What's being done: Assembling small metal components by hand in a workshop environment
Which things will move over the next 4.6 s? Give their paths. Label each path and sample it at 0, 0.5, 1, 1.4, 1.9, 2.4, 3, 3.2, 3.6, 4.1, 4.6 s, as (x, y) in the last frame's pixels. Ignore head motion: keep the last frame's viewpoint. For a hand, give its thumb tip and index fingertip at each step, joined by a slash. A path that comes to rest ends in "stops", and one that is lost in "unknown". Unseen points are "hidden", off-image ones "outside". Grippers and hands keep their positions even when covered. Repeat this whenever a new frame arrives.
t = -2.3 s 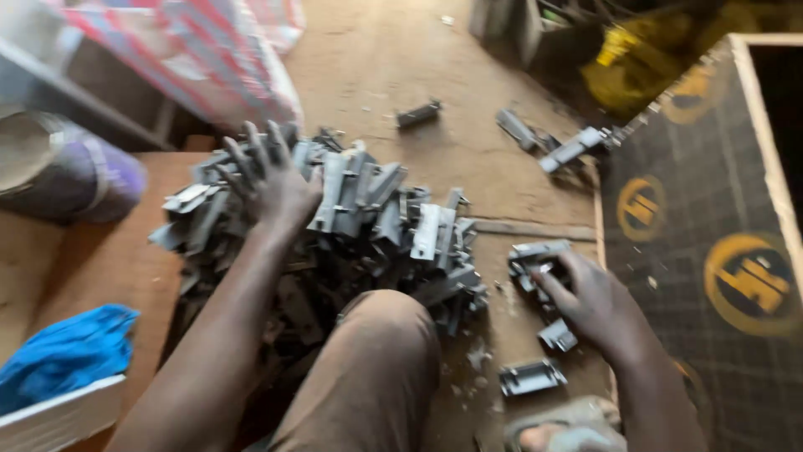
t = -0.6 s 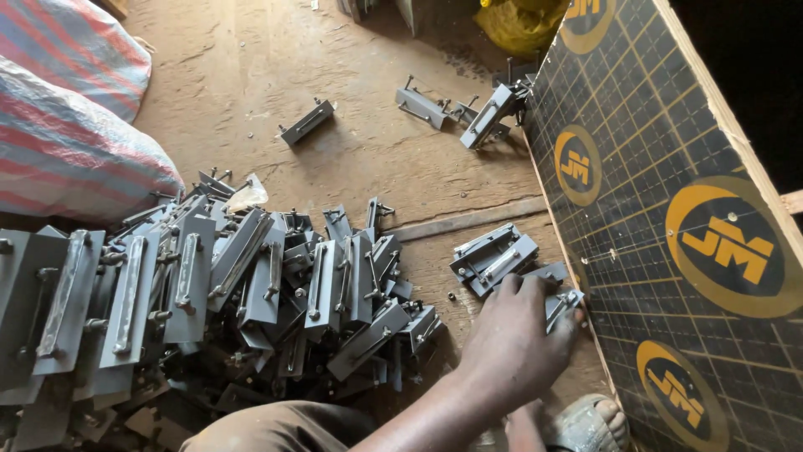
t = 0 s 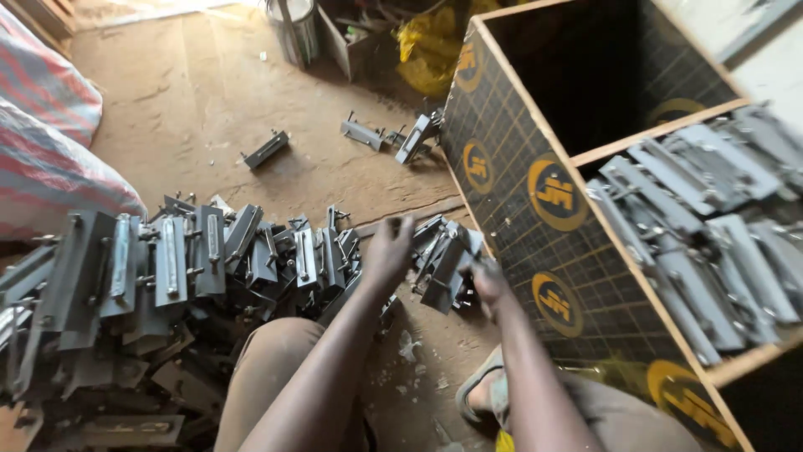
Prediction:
grey metal angle bracket with bolts: (462, 286) (419, 411) (394, 416) (385, 434) (389, 426) (386, 421) (384, 433) (381, 437) (385, 437) (386, 435) (395, 442)
left hand: (423, 214)/(411, 224) (393, 328)/(431, 329) (378, 330)/(417, 340) (377, 340)/(413, 370) (376, 334)/(413, 352) (350, 332)/(398, 347) (351, 333)/(399, 349) (346, 335)/(404, 352) (354, 332)/(404, 350) (352, 333)/(405, 350) (363, 341)/(407, 361)
right hand: (463, 265)/(462, 267) (461, 374)/(465, 347) (428, 428)/(420, 390) (434, 412)/(427, 391) (436, 417)/(432, 397) (444, 431)/(438, 414) (424, 427)/(427, 404) (423, 429)/(438, 392) (432, 439)/(426, 416) (428, 438)/(439, 397) (438, 419)/(449, 434)

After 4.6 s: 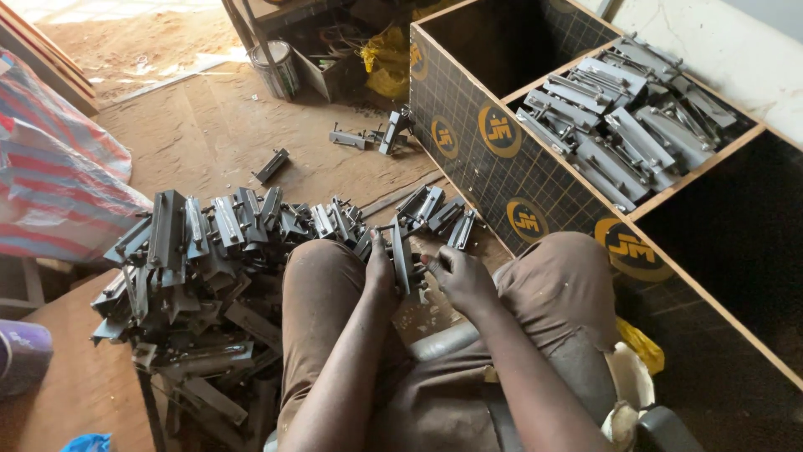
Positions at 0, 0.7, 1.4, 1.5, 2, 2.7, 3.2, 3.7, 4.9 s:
left hand: (373, 227)/(406, 249) (374, 230)/(409, 251) (371, 230)/(402, 250) (371, 232)/(399, 251) (373, 229)/(402, 249) (363, 229)/(402, 235) (353, 238)/(396, 239) (359, 237)/(401, 241) (353, 238)/(400, 242)
right hand: (428, 258)/(438, 272) (424, 264)/(435, 263) (420, 270)/(428, 251) (431, 273)/(431, 268) (425, 260)/(437, 256) (415, 255)/(420, 279) (405, 278)/(410, 271) (423, 257)/(424, 285) (428, 253)/(432, 271)

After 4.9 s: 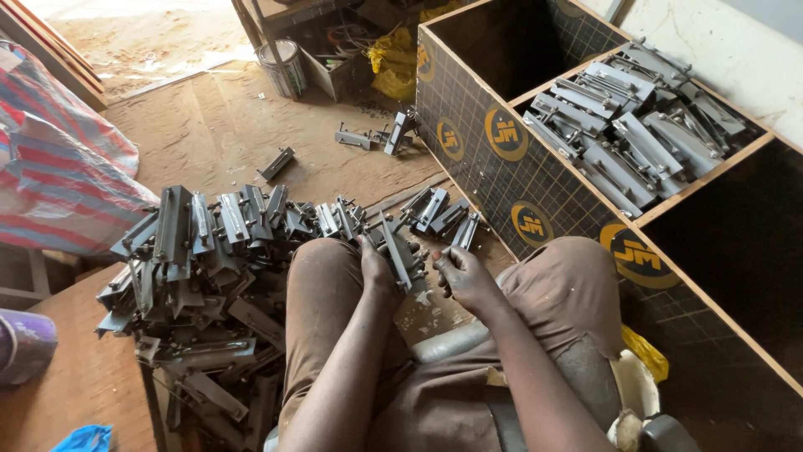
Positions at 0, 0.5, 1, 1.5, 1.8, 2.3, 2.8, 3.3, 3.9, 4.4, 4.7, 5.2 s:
grey metal angle bracket with bolts: (395, 252) (413, 257) (414, 263) (422, 269) stops
left hand: (356, 236)/(403, 240) (406, 228)/(409, 248) (407, 228)/(431, 251) (425, 234)/(437, 257) (427, 235)/(436, 258) (435, 235)/(436, 255) (430, 232)/(433, 252) (423, 231)/(435, 260) (422, 232)/(433, 258) (418, 237)/(430, 261) (420, 236)/(433, 263) (426, 239)/(435, 265)
right hand: (431, 252)/(435, 270) (447, 242)/(447, 255) (445, 245)/(448, 224) (450, 243)/(458, 245) (450, 251)/(455, 246) (453, 241)/(462, 266) (445, 248)/(456, 252) (447, 256)/(454, 253) (445, 257)/(455, 257) (441, 252)/(458, 256) (444, 250)/(457, 263) (448, 253)/(454, 248)

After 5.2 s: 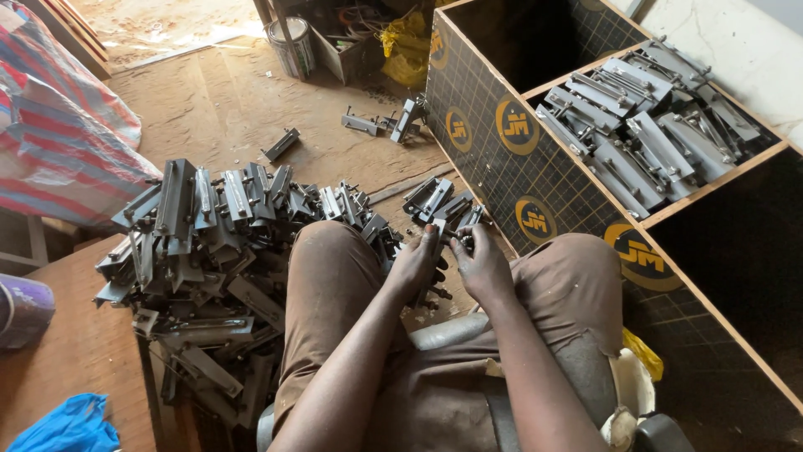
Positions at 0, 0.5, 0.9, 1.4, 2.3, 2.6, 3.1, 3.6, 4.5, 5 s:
grey metal angle bracket with bolts: (427, 264) (429, 266) (432, 267) (433, 269) (432, 277) (432, 276) (430, 278) (427, 284) stops
left hand: (430, 227)/(437, 254) (433, 229)/(439, 258) (437, 230)/(442, 258) (436, 229)/(443, 259) (466, 250)/(464, 251) (452, 244)/(456, 245) (462, 258)/(461, 260) (458, 254)/(458, 259) (448, 247)/(447, 256) (448, 253)/(453, 256)
right hand: (453, 242)/(459, 238) (450, 243)/(462, 234) (459, 252)/(462, 241) (457, 242)/(460, 248) (465, 229)/(456, 231) (464, 243)/(456, 232) (452, 239)/(446, 225) (447, 243)/(456, 235) (451, 240)/(450, 222) (448, 247)/(452, 234)

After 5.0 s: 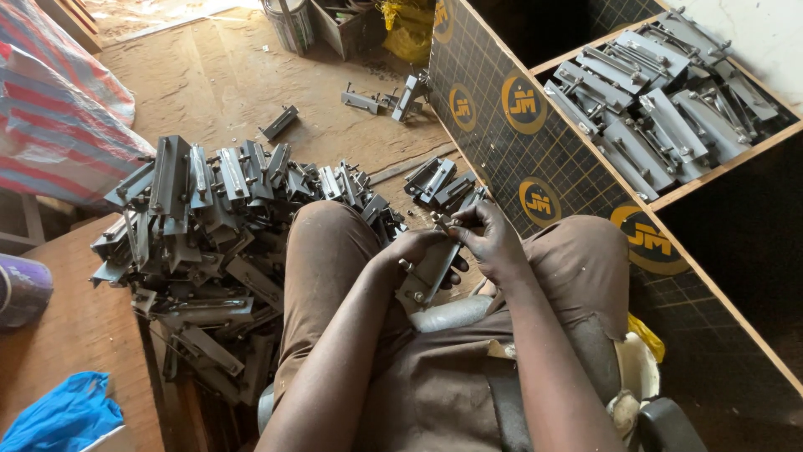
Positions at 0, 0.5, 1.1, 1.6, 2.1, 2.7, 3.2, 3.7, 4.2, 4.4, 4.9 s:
grey metal angle bracket with bolts: (428, 267) (426, 266) (425, 268) (427, 269) (426, 268) (427, 272) (427, 269) (428, 269) (429, 261) (415, 239) (410, 239)
left hand: (451, 234)/(456, 238) (453, 234)/(451, 238) (454, 243)/(453, 245) (449, 236)/(450, 239) (450, 239)/(451, 240) (437, 251)/(446, 235) (458, 255)/(465, 254) (459, 239)/(458, 242) (456, 229)/(454, 237) (413, 213)/(416, 220) (412, 203)/(408, 217)
right hand: (451, 228)/(455, 215) (452, 231)/(451, 218) (452, 228)/(454, 217) (447, 227)/(454, 209) (451, 231)/(452, 217) (444, 230)/(455, 221) (448, 231)/(450, 213) (451, 229)/(455, 219) (445, 228)/(465, 212) (440, 238)/(441, 237) (424, 263)/(422, 251)

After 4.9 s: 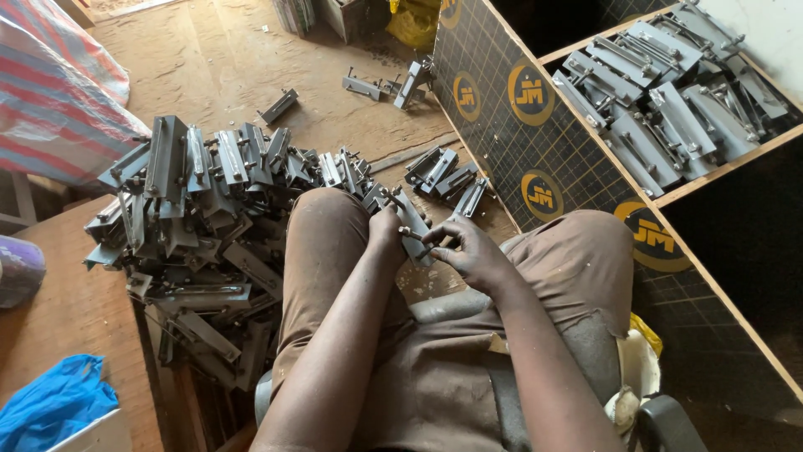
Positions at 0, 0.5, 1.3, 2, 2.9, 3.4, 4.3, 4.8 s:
grey metal angle bracket with bolts: (413, 229) (412, 229) (422, 232) (425, 232) (424, 234) (434, 243) (433, 237) (432, 236)
left hand: (416, 192)/(411, 207) (415, 195)/(414, 206) (420, 197)/(421, 204) (413, 197)/(417, 208) (417, 196)/(420, 210) (439, 198)/(439, 206) stops
right hand: (426, 254)/(425, 242) (423, 250)/(430, 238) (427, 246)/(422, 231) (433, 250)/(428, 240) (426, 248)/(436, 238) (448, 222)/(447, 196) (454, 207)/(463, 219) (459, 214)/(470, 216)

